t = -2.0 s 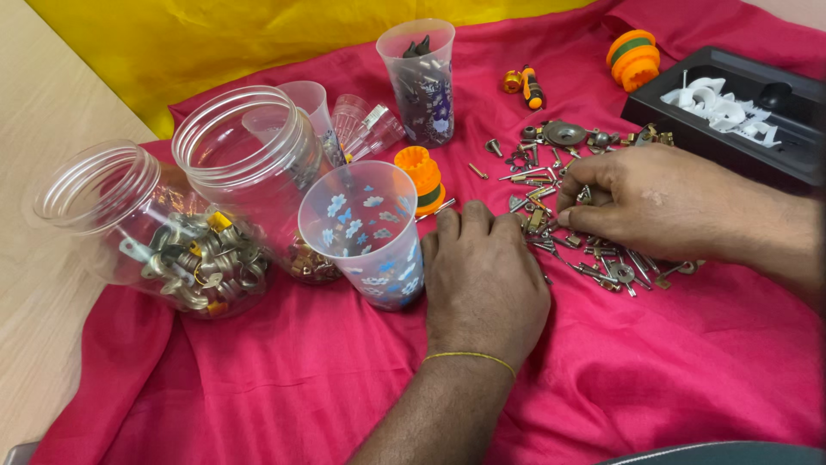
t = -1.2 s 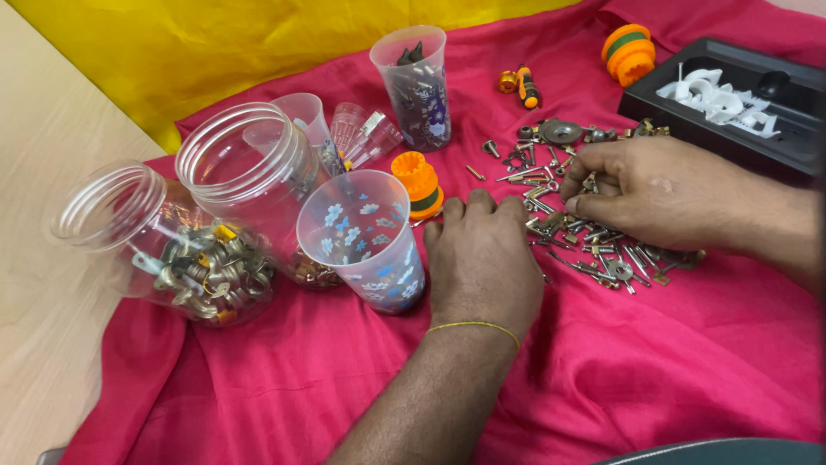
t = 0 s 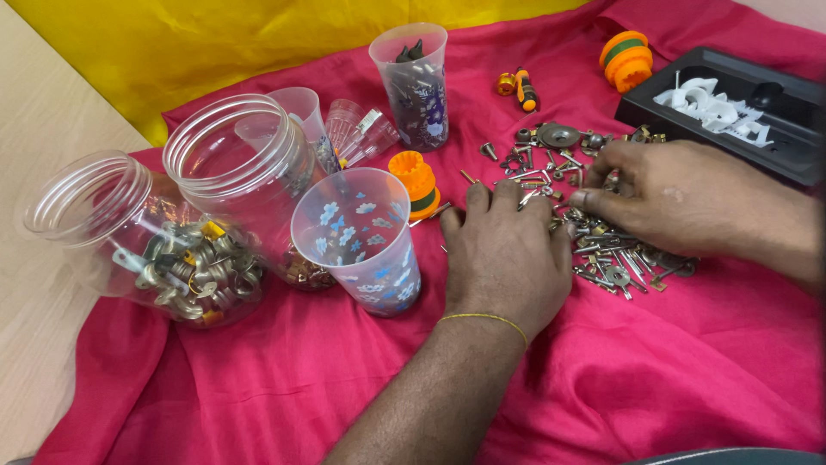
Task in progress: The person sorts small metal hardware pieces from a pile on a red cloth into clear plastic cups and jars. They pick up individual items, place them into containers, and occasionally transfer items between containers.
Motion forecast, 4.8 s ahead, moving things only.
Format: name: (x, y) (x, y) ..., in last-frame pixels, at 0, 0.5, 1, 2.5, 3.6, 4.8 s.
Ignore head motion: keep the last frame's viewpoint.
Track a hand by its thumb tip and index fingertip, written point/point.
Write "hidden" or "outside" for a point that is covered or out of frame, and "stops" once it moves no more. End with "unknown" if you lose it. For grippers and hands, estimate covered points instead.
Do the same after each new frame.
left hand: (567, 234)/(537, 213) (538, 221)/(538, 190) (538, 214)/(522, 193) (545, 240)/(551, 220) (531, 233)/(535, 193) (535, 223)/(533, 206)
right hand: (568, 199)/(597, 185) (584, 180)/(582, 156) (551, 190)/(545, 160) (608, 233)/(608, 216) (648, 195)/(640, 185) (620, 210)/(625, 205)

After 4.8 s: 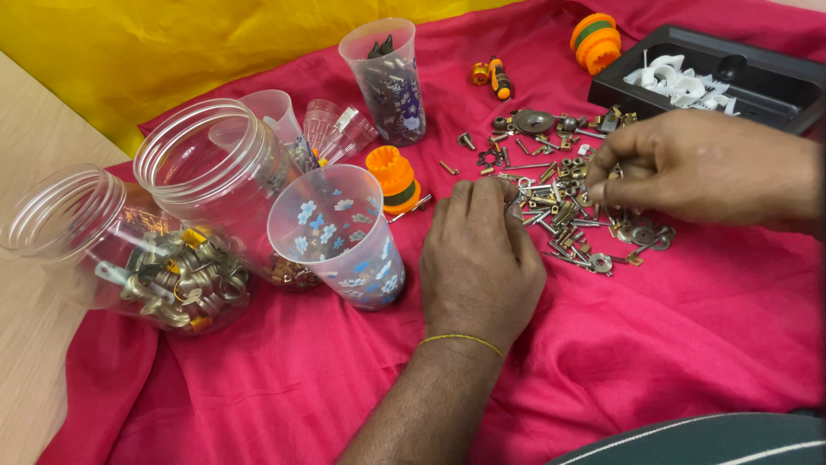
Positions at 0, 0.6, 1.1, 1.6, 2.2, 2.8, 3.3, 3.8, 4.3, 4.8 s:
clear cup with blue flower print: (339, 238) (339, 238) (339, 238) (339, 238) (339, 238) (341, 252) (449, 214) (378, 233) (362, 237) (361, 235)
handful of dark screws: hidden (644, 160) (601, 165) (560, 170) (567, 197) (536, 198) (471, 161) hidden hidden hidden
left hand: (512, 217)/(508, 201) (513, 215)/(509, 196) (518, 220)/(514, 199) (527, 189)/(518, 178) (566, 194)/(544, 148) (411, 267)/(267, 252) (484, 247)/(379, 182) (429, 249)/(308, 212) (415, 260)/(297, 212) (417, 259)/(305, 207)
right hand: (596, 199)/(601, 194) (621, 121)/(611, 148) (584, 217)/(597, 215) (581, 158)/(572, 184) (565, 138)/(541, 167) (514, 131)/(482, 153) (516, 5)/(435, 52) (507, 240)/(499, 194) (521, 231)/(505, 215) (547, 193)/(531, 176)

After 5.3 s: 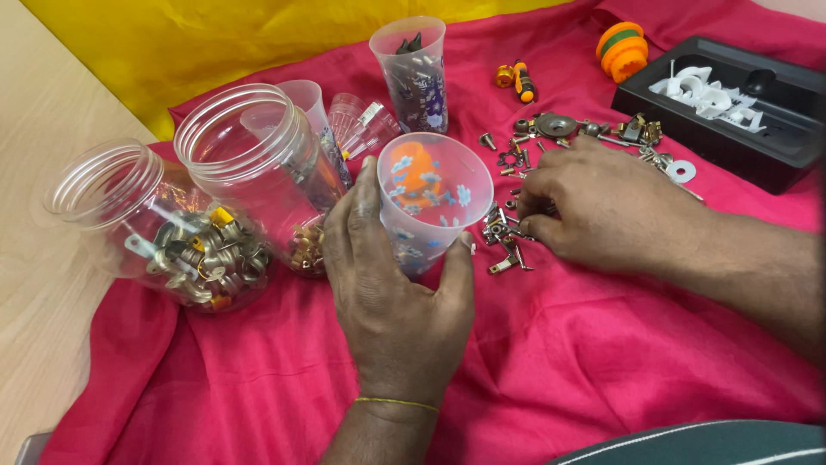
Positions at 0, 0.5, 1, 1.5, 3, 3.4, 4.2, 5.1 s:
clear cup with blue flower print: (429, 203) (408, 207) (384, 205) (376, 218) (384, 220) (383, 218) (411, 214) (439, 216)
left hand: (457, 243)/(367, 162) (437, 248)/(343, 177) (436, 228)/(317, 174) (436, 238)/(324, 186) (440, 240)/(324, 191) (442, 238)/(328, 187) (453, 245)/(343, 180) (465, 263)/(370, 179)
right hand: (527, 230)/(530, 211) (525, 174)/(528, 172) (488, 242)/(476, 202) (531, 214)/(530, 194) (600, 154)/(592, 144) (562, 176)/(564, 165) (507, 176)/(496, 157) (531, 163)/(536, 159)

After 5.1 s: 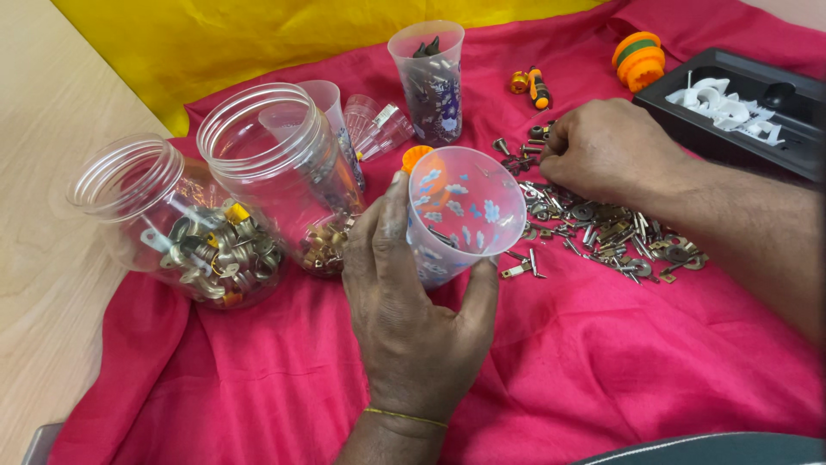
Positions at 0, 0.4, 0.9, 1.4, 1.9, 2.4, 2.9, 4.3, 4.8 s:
clear cup with blue flower print: (460, 216) (466, 195) (441, 197) (428, 199) (428, 200) (402, 214) (396, 218) stops
translucent cup of silver screws: (320, 142) (320, 142) (320, 142) (320, 142) (320, 142) (320, 142) (320, 142) (320, 142) (385, 116)
short silver bolt: (501, 146) (501, 146) (501, 146) (501, 146) (501, 146) (487, 135) (474, 123) hidden hidden
left hand: (484, 264)/(395, 176) (489, 234)/(407, 147) (481, 230)/(372, 161) (476, 231)/(359, 168) (475, 233)/(362, 170) (458, 243)/(348, 184) (449, 243)/(342, 186) (445, 245)/(333, 189) (446, 245)/(336, 186)
right hand: (550, 167)/(554, 163) (524, 145)/(512, 132) (554, 185)/(549, 167) (544, 163)/(529, 144) (532, 168)/(529, 155) (495, 159)/(495, 148) (494, 123)/(482, 126) (418, 120)/(405, 59) (390, 122)/(391, 109)

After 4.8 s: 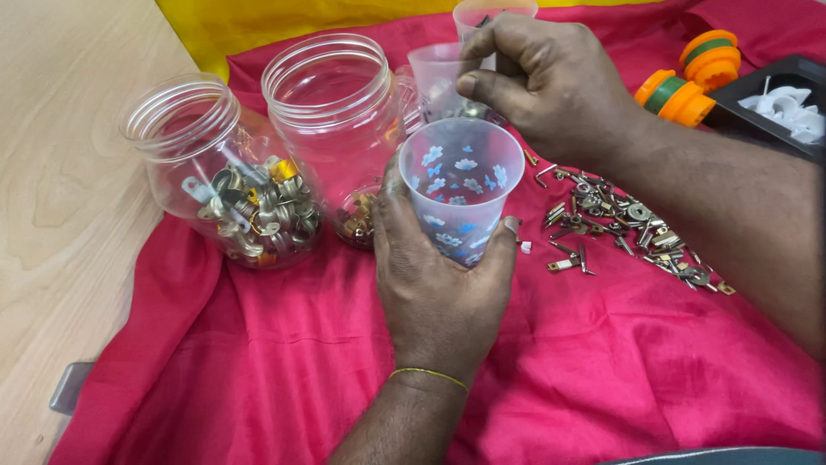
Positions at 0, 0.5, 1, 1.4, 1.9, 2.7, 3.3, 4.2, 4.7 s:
clear cup with blue flower print: (461, 190) (480, 194) (461, 193) (499, 194) (494, 196) (492, 195) (519, 197) (541, 205) (537, 203)
translucent cup of silver screws: (448, 87) (479, 103) stops
left hand: (509, 225)/(405, 149) (517, 232)/(421, 148) (516, 230)/(418, 147) (535, 232)/(458, 144) (534, 235)/(452, 147) (533, 237)/(446, 147) (542, 246)/(463, 143) (547, 255)/(490, 141) (541, 256)/(484, 139)
right hand: (462, 90)/(465, 76) outside/(467, 6) (628, 213)/(610, 198) (690, 262)/(657, 235) (653, 238)/(639, 224) (699, 177)/(677, 179) (688, 198)/(675, 183) (634, 222)/(637, 204) (633, 206)/(642, 190)

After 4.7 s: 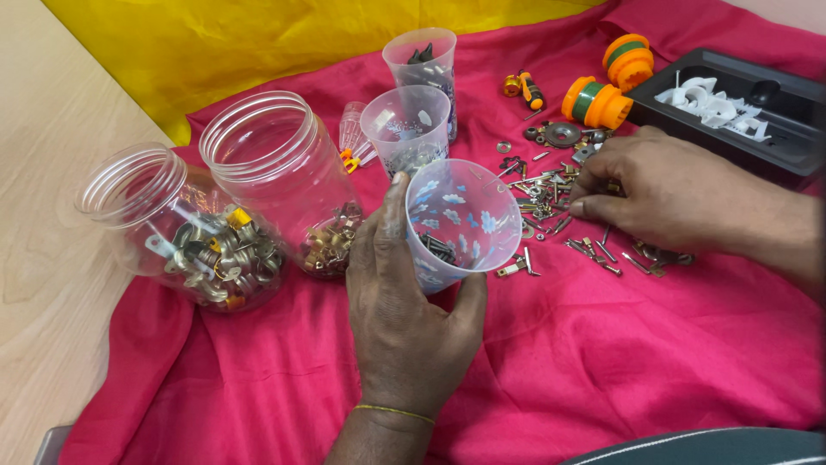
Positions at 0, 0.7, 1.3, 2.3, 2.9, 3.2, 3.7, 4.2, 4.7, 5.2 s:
clear cup with blue flower print: (457, 226) (471, 222) (430, 229) (419, 232) (419, 232) (419, 232) (419, 232) (463, 218) (462, 219) (470, 223)
long dark bolt: hidden hidden hidden hidden hidden hidden hidden hidden (583, 106) (546, 122)
left hand: (478, 271)/(397, 175) (487, 271)/(408, 171) (487, 264)/(400, 192) (363, 317)/(365, 289) (497, 344)/(525, 329) (615, 240)/(668, 201) (454, 275)/(390, 256) (482, 271)/(404, 210) (479, 272)/(404, 206) (477, 275)/(403, 204)
right hand: (567, 209)/(576, 191) (545, 159)/(529, 148) (655, 160)/(652, 137) (658, 226)/(653, 214) (652, 206)/(651, 200) (670, 173)/(654, 164) (664, 173)/(650, 162) (606, 134)/(585, 122) (605, 88)/(579, 74) (549, 136)/(534, 112)

